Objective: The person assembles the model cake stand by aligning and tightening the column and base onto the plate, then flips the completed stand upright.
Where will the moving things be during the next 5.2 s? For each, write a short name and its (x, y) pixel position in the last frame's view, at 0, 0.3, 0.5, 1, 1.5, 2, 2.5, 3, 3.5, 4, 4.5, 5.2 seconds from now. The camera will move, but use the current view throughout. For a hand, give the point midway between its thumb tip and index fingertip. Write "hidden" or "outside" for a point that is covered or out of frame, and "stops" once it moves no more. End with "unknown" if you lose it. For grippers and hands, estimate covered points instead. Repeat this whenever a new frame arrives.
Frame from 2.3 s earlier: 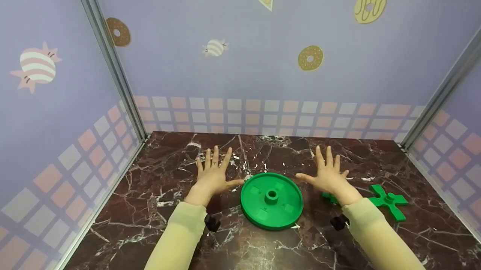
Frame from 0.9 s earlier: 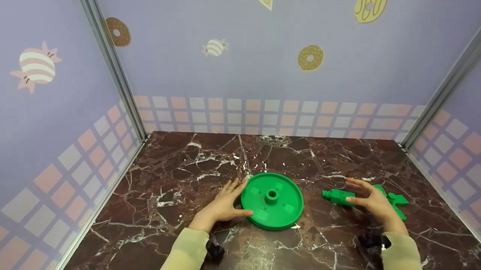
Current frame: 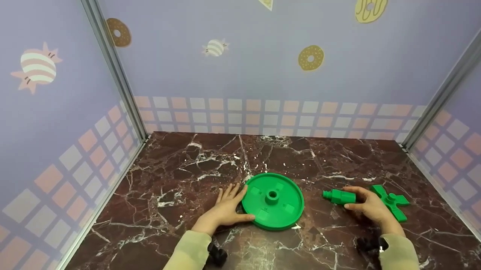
green cylindrical column: (340, 197) (340, 196) (340, 197) (340, 195) (335, 192) (331, 188) (317, 187) (298, 180) (279, 178) (276, 183) (273, 188) (273, 189)
right hand: (340, 193) (340, 193) (340, 193) (340, 191) (337, 186) (330, 181) (316, 180) (295, 172) (277, 171) (273, 175) (271, 179) (270, 181)

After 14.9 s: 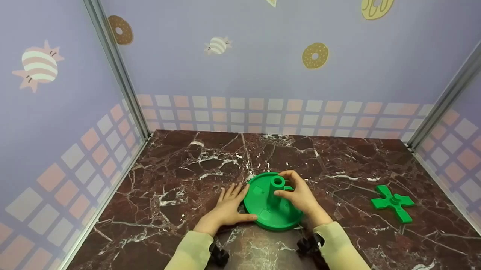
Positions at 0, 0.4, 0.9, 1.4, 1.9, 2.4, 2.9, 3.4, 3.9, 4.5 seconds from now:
right hand: (273, 180) (271, 180) (271, 181) (271, 181) (271, 181) (272, 181) (295, 182) (338, 188) (386, 193) (405, 202)

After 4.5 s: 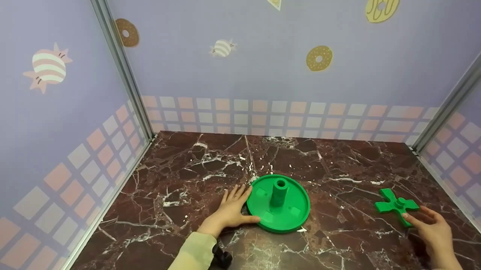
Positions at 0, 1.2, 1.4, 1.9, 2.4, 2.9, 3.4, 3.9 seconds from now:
green cross-shaped base: (398, 205) (396, 205) (391, 201) (365, 193) (341, 189) (327, 182) (319, 172) (301, 170)
right hand: (409, 206) (399, 211) (394, 206) (372, 198) (351, 191) (340, 184) (329, 177) (312, 168)

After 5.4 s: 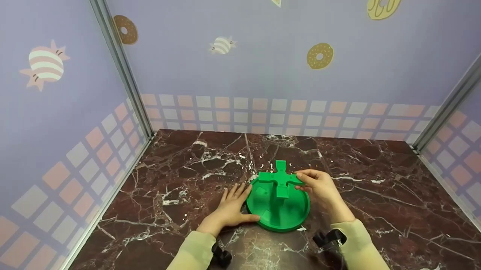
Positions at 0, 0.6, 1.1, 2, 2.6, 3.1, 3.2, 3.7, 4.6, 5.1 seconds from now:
right hand: (293, 171) (292, 179) (289, 183) (292, 166) (297, 174) (294, 181) (294, 182) (287, 187) (299, 172) (297, 171)

